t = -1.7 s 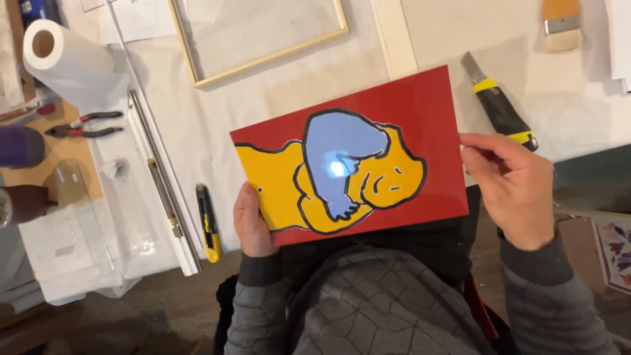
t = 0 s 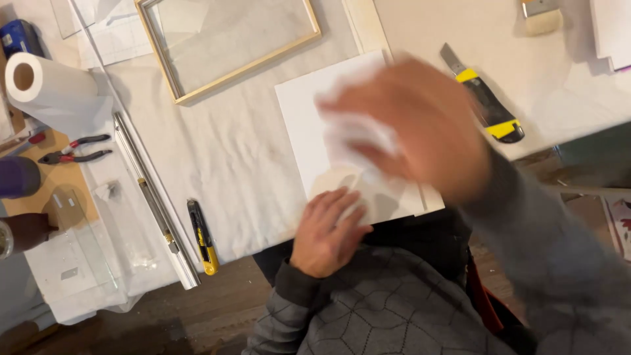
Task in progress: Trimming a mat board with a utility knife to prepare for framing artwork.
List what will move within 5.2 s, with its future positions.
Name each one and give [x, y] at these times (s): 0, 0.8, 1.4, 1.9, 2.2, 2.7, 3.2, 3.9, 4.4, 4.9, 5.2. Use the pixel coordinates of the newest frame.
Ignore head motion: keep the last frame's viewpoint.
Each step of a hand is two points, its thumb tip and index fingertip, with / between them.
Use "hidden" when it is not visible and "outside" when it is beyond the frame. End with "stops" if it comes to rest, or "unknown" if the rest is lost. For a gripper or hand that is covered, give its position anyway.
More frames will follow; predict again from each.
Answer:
white-backed board with red cartoon artwork: [345, 138] [360, 136] [349, 136] [339, 130] [344, 137] [345, 132] [350, 126] [348, 128] [348, 125] [345, 128] [345, 130]
left hand: [366, 226]/[362, 205] [281, 184]/[280, 174] [291, 188]/[286, 171] [274, 190]/[271, 171] [281, 184]/[283, 166] [287, 168]/[287, 153] [291, 167]/[288, 155] [293, 168]/[290, 153] [296, 173]/[293, 157] [296, 177]/[293, 162] [296, 178]/[292, 164]
right hand: [363, 147]/[368, 127] [465, 152]/[472, 139] [402, 155]/[402, 132] [408, 162]/[408, 133] [406, 151]/[405, 128] [402, 136]/[401, 119] [416, 133]/[414, 116] [413, 130]/[407, 113] [423, 136]/[420, 128] [402, 121]/[406, 117] [409, 122]/[417, 120]

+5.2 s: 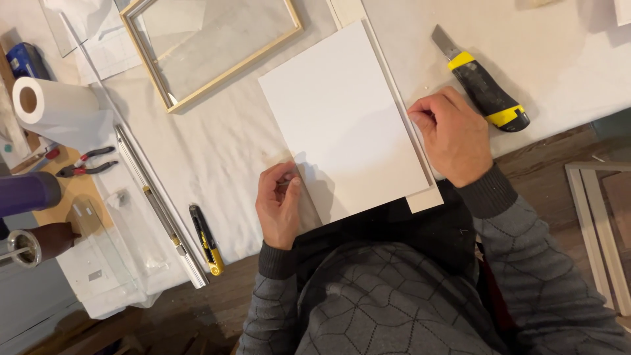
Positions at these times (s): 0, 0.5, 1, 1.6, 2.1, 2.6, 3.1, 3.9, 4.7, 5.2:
white-backed board with red cartoon artwork: [344, 128] [344, 129] [344, 125] [347, 121] [347, 119] [348, 117] [347, 114] [343, 112] [340, 114] [337, 118]
left hand: [296, 180]/[292, 165] [296, 182]/[292, 167] [355, 216]/[329, 172] [367, 208]/[343, 166] [368, 205]/[343, 162] [371, 203]/[345, 158] [369, 199]/[343, 155] [367, 196]/[342, 154] [367, 198]/[342, 154] [382, 133]/[354, 68]
right hand: [411, 115]/[420, 112] [456, 207]/[459, 201] [465, 238]/[475, 236] [432, 208]/[430, 220] [448, 223]/[441, 231] [446, 230]/[438, 238] [444, 230]/[437, 238] [442, 229]/[437, 237] [440, 232]/[439, 236] [491, 141]/[510, 120]

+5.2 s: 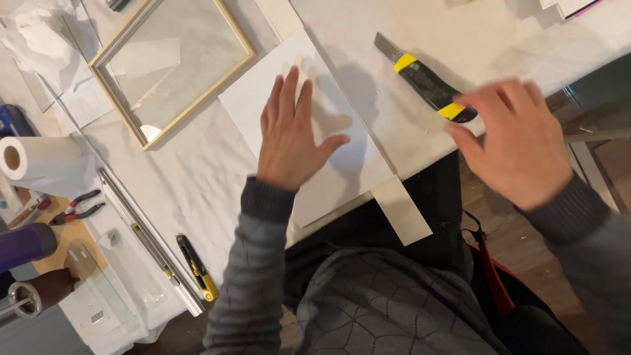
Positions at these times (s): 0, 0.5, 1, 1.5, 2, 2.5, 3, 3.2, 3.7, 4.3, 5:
large black and yellow utility knife: [426, 83] [424, 83] [340, 61] [330, 64] [328, 63] [329, 64] [331, 65] [332, 68] [337, 75] [345, 86] [361, 109]
left hand: [346, 143]/[306, 85] [353, 143]/[318, 73] [356, 150]/[317, 70] [356, 150]/[319, 70] [357, 152]/[316, 69] stops
right hand: [449, 137]/[464, 113] [417, 103]/[431, 68] [343, 74]/[334, 41] [330, 76]/[323, 45] [332, 78]/[321, 45] [334, 78]/[322, 45] [335, 80]/[325, 46] [336, 83]/[327, 50] [341, 90]/[331, 57] [349, 103]/[339, 70] [364, 127]/[354, 94]

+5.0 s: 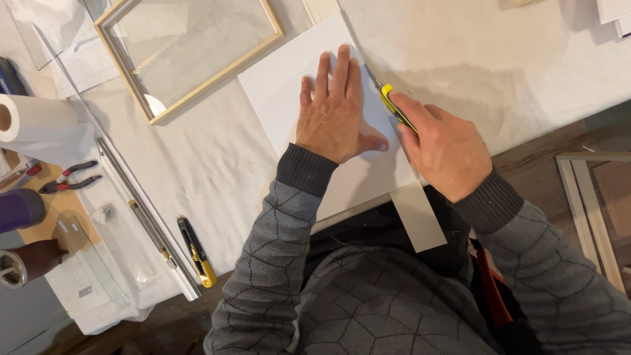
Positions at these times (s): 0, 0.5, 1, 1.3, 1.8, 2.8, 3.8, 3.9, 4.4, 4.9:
large black and yellow utility knife: [400, 111] [412, 133] [418, 144] [422, 150] [431, 170] [448, 201] [458, 224] [458, 226] [461, 228] [486, 233]
right hand: [400, 130]/[395, 94] [410, 152]/[405, 116] [418, 162]/[411, 126] [421, 167]/[415, 132] [430, 184]/[425, 149] [448, 219]/[443, 184] [459, 247]/[456, 207] [460, 248]/[458, 209] [461, 251]/[459, 212] [483, 249]/[491, 208]

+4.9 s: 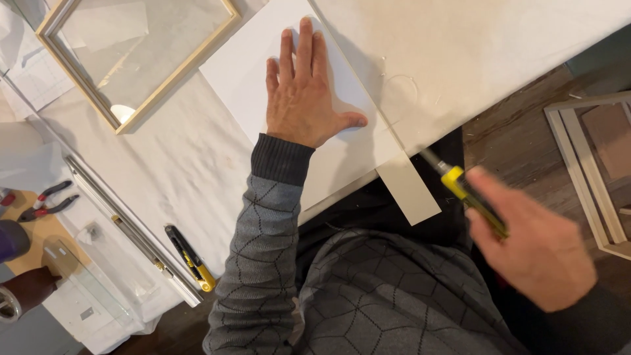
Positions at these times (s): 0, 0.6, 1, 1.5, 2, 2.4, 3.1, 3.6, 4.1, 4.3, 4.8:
white-backed board with red cartoon artwork: [300, 104] [300, 104] [300, 104] [304, 106] [307, 106] [315, 69] [310, 128] [314, 117] [315, 114] [313, 112] [312, 110]
large black and yellow utility knife: [471, 197] [499, 52] stops
left hand: [366, 124]/[313, 34] [364, 126]/[310, 35] [366, 122]/[313, 33] [320, 57]/outside [306, 27]/outside [208, 138]/[156, 99] [299, 238]/[291, 218] [297, 208]/[266, 163] [298, 206]/[264, 160] [296, 204]/[263, 156] [296, 202]/[264, 152]
right hand: [471, 214]/[474, 171] [412, 122]/[407, 115] [518, 208]/[523, 201] [385, 233]/[376, 221] [364, 203]/[354, 197] [434, 110]/[433, 41] [296, 18]/outside [390, 137]/[374, 123] [398, 120]/[385, 103] stops

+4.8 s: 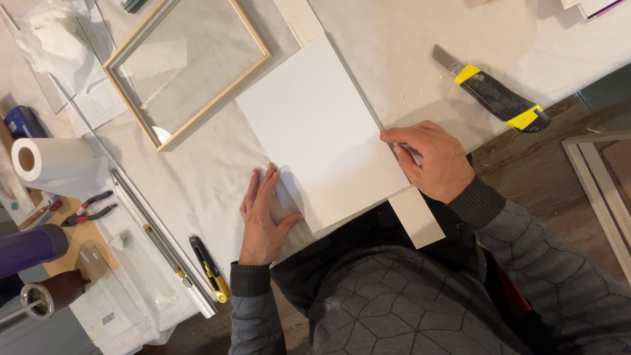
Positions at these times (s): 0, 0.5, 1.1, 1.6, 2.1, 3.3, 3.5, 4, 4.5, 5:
large black and yellow utility knife: [494, 93] [494, 93] [494, 93] [494, 93] [494, 93] [366, 67] [349, 67] [341, 69] stops
left hand: [304, 219]/[277, 172] [303, 219]/[276, 172] [303, 218]/[275, 171] [302, 218]/[275, 171] [298, 213]/[266, 168] [376, 166]/[336, 85] stops
right hand: [398, 148]/[385, 134] [398, 147]/[385, 135] [396, 144]/[384, 133] [401, 143]/[384, 131] [413, 138]/[402, 119] [367, 82]/[369, 44] [350, 82]/[344, 47] [343, 83]/[337, 50] stops

